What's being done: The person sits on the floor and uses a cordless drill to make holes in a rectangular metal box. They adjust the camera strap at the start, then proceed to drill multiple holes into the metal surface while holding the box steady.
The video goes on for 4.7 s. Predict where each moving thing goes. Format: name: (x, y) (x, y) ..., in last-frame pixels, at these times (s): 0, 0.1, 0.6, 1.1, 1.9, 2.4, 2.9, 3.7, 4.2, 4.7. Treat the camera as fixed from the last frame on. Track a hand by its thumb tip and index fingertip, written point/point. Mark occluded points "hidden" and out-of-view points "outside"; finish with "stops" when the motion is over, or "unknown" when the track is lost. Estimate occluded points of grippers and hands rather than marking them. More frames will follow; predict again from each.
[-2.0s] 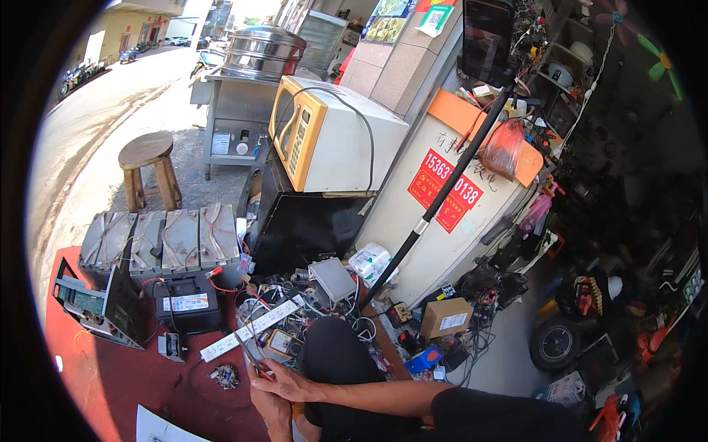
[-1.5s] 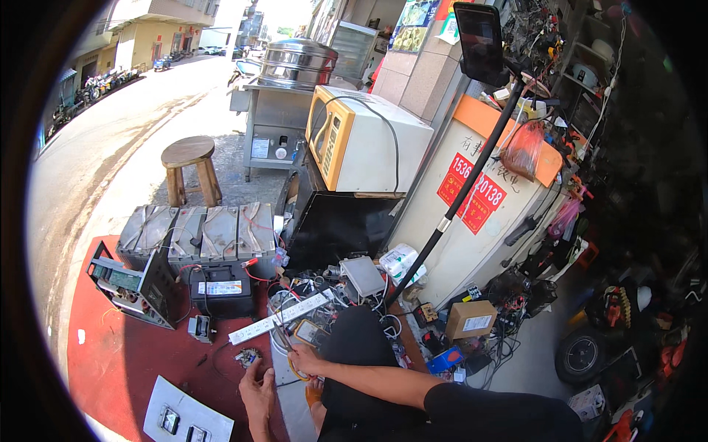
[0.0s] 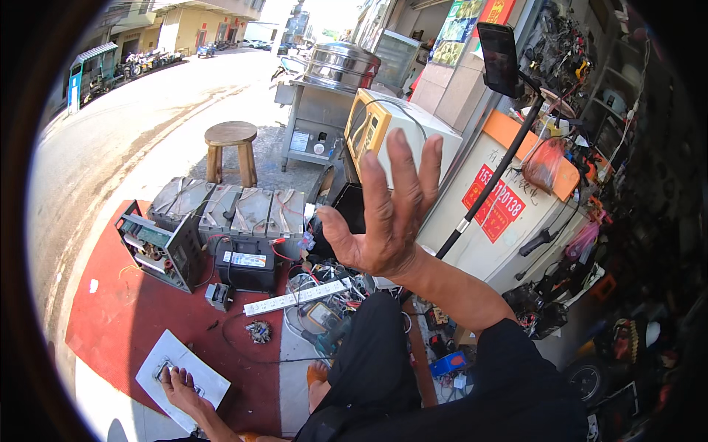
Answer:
rectangular metal box with two handles: (184, 379) (184, 379) (184, 379) (184, 379) (184, 379) (184, 379) (193, 390) (196, 371) (187, 366) (187, 366)
left hand: (168, 372)/(164, 367) (168, 373)/(164, 367) (178, 380)/(175, 376) (188, 400)/(185, 400) (242, 398)/(244, 397) outside (190, 436)/(191, 427) (155, 337)/(149, 353) (153, 375)/(144, 379) (253, 413)/(256, 414)
right hand: (325, 213)/(325, 188) (317, 225)/(309, 206) (296, 306)/(285, 285) (290, 376)/(282, 366) (292, 372)/(292, 364) (191, 339)/(194, 332) (167, 341)/(173, 336) (231, 402)/(247, 390) (316, 346)/(315, 340) (320, 337)/(315, 325)

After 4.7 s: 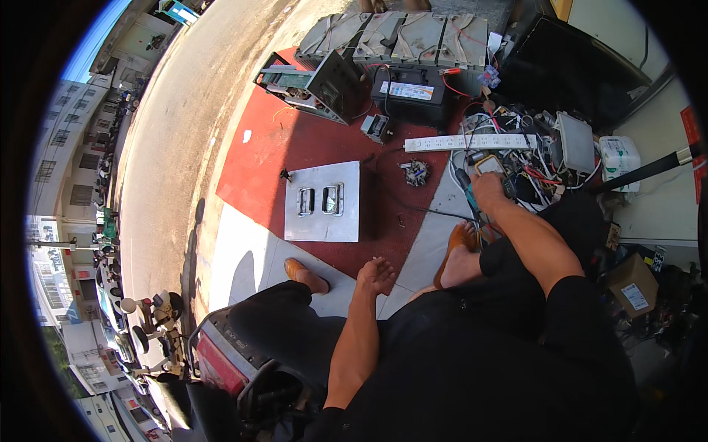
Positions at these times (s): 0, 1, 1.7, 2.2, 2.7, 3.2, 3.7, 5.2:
teal cordless drill: (478, 199) (410, 242) (410, 243) (409, 247) (410, 246) (411, 246) (412, 246) (409, 184)
left hand: (379, 257)/(382, 258) (372, 218)/(376, 212) (373, 221)/(376, 215) (372, 223)/(376, 217) (373, 224)/(375, 218) (373, 225)/(372, 221) (368, 224)/(373, 221) (371, 178)/(372, 174)
right hand: (481, 196)/(481, 179) (407, 233)/(406, 241) (410, 236)/(408, 243) (409, 240)/(409, 247) (410, 239)/(410, 246) (411, 239)/(411, 246) (412, 238)/(411, 246) (409, 186)/(404, 195)

